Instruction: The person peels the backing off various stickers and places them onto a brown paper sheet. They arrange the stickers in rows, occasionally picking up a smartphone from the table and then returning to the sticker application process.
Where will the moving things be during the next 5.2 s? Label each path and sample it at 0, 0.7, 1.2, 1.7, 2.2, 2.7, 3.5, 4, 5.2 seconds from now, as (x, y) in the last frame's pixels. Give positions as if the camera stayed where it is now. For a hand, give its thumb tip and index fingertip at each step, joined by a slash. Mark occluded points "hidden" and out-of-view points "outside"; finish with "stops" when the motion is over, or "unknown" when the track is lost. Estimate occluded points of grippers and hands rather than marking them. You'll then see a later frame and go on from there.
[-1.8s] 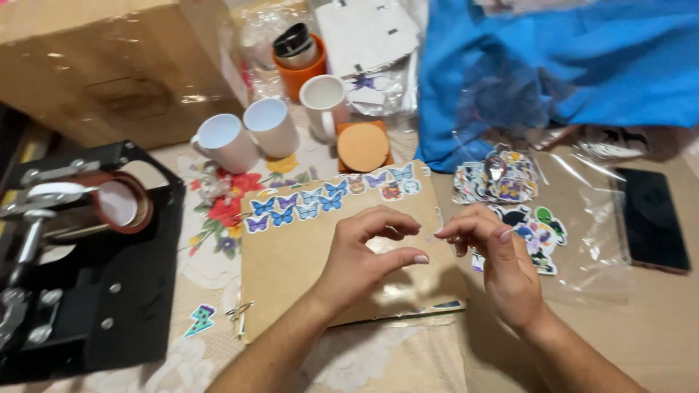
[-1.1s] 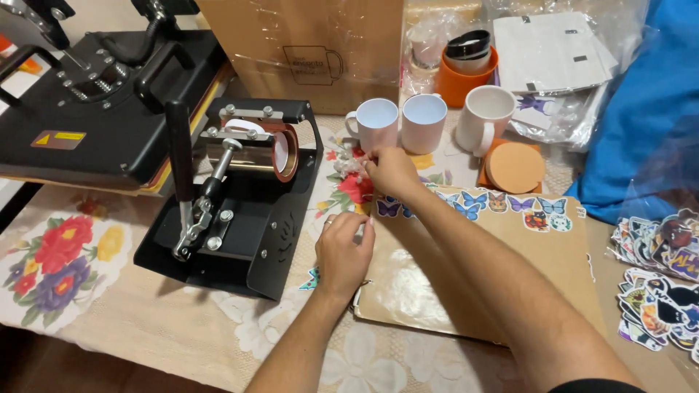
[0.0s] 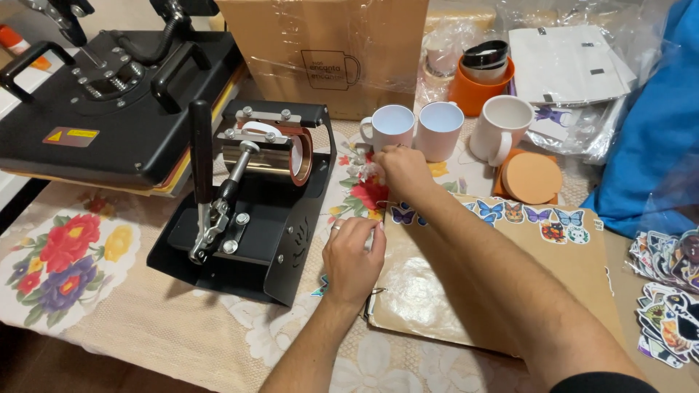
left hand: (379, 225)/(381, 226) (416, 245)/(417, 248) (591, 284)/(580, 202) (588, 294)/(559, 195) (586, 286)/(556, 192) (556, 247)/(569, 222) (545, 239)/(546, 223) (551, 243)/(547, 223) (561, 250)/(563, 227)
right hand: (382, 168)/(383, 168) (669, 221)/(664, 207) (581, 254)/(578, 230) (541, 250)/(545, 222) (540, 244)/(542, 223) outside outside outside outside

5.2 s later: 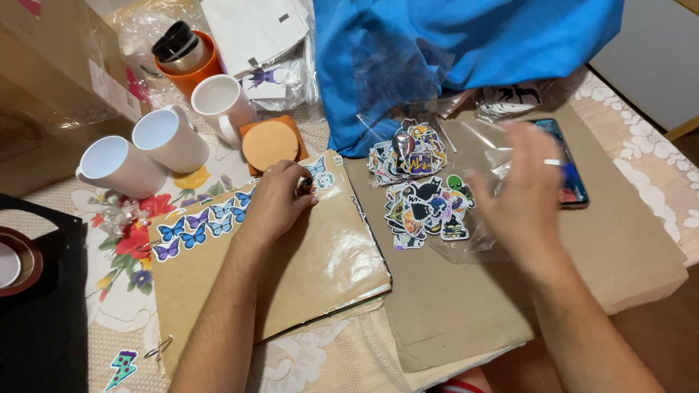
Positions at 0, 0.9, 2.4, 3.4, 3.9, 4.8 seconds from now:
white and teal character sticker: (323, 181) hidden (321, 179) (306, 190) (297, 196) (303, 214)
left hand: (316, 199)/(310, 178) (305, 201)/(305, 198) (321, 194)/(311, 178) (299, 187)/(302, 184) (292, 188)/(299, 192) (299, 214)/(308, 213)
right hand: (472, 179)/(496, 134) (325, 191)/(320, 162) (329, 166)/(323, 175) (323, 177)/(322, 191) (301, 194)/(296, 187) (305, 215)/(309, 217)

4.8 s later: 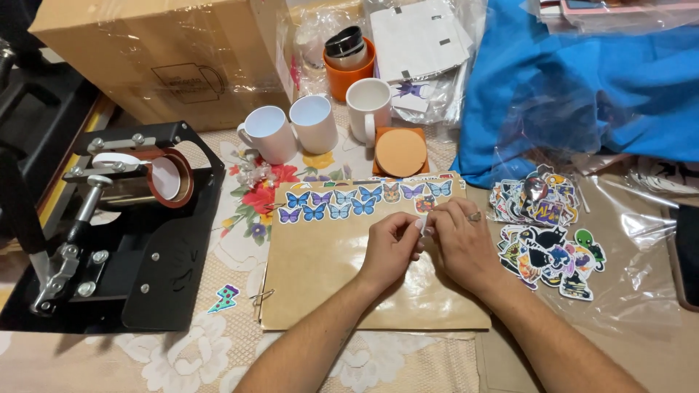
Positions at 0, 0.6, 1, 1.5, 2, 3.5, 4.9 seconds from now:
left hand: (421, 221)/(428, 223) (417, 221)/(424, 227) (417, 220)/(424, 228) (417, 221)/(425, 228) (415, 219)/(423, 227) (426, 228)/(430, 226) (263, 232)/(263, 229)
right hand: (430, 224)/(432, 227) (427, 227)/(424, 229) (432, 224)/(430, 224) (431, 223)/(432, 224) (435, 222)/(435, 223) (527, 179)/(518, 180) (261, 188)/(250, 186)

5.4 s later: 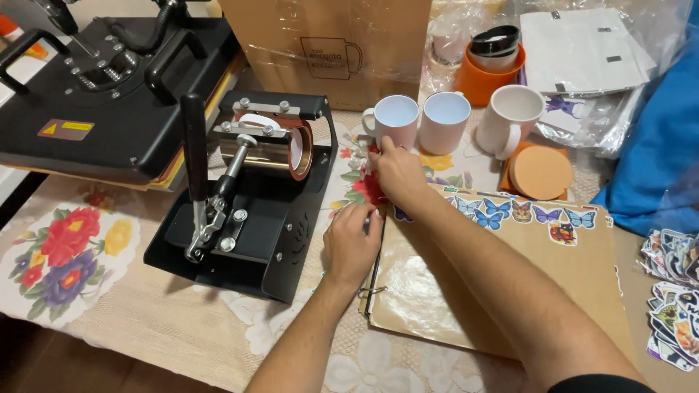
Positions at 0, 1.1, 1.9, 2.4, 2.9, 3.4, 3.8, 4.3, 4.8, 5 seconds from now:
brown paper sheet with butterfly stickers: (494, 275) (494, 275) (494, 275) (494, 275) (494, 275) (494, 275) (498, 271) (503, 270) stops
left hand: (375, 213)/(377, 212) (486, 253)/(491, 242) (574, 260)/(572, 193) (564, 251)/(575, 204) (568, 246)/(576, 208) (572, 248)/(568, 197) (579, 245)/(569, 189) (574, 222)/(581, 203) (600, 251)/(562, 235) (600, 246)/(560, 242)
right hand: (380, 162)/(373, 160) (577, 241)/(577, 218) (564, 248)/(564, 215) (569, 252)/(570, 216) (605, 245)/(635, 205) (590, 234)/(618, 194) (599, 225)/(615, 190) (607, 231)/(610, 214) (610, 234)/(609, 211) (611, 238)/(615, 212)

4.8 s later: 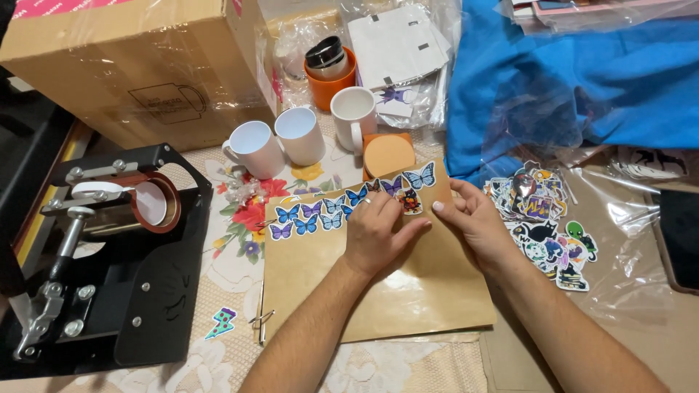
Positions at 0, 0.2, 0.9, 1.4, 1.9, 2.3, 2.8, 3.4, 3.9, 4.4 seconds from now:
red and black character sticker: (411, 202) (408, 204) (405, 205) (403, 205) (408, 198) (402, 229) (392, 245) (393, 241) (395, 246) (396, 247)
left hand: (428, 221)/(400, 216) (426, 218)/(400, 223) (416, 214)/(401, 223) (402, 209)/(396, 220) (395, 200)/(399, 211) (393, 229)/(400, 232) (386, 238)/(396, 238) (387, 240)/(394, 240) stops
right hand: (431, 205)/(433, 183) (429, 209)/(434, 184) (427, 213)/(429, 185) (435, 205)/(443, 183) (423, 213)/(437, 189) (413, 229)/(416, 216) (400, 246)/(393, 241) (404, 243)/(403, 242) (401, 247)/(397, 248) (402, 249)/(403, 245)

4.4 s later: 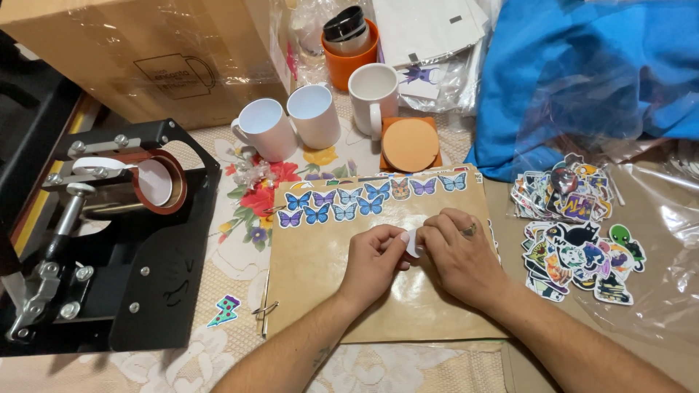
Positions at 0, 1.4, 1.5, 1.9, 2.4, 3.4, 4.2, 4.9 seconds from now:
left hand: (407, 236)/(415, 238) (411, 237)/(416, 237) (411, 238)/(418, 239) (410, 238)/(417, 240) (407, 236)/(415, 238) (406, 237)/(414, 240) (395, 231)/(406, 235) (522, 265)/(548, 246)
right hand: (421, 245)/(422, 241) (427, 242)/(425, 241) (421, 246)/(424, 243) (422, 241)/(425, 245) (429, 240)/(427, 244) (429, 238)/(429, 247) (449, 227)/(444, 244) outside/(688, 205)

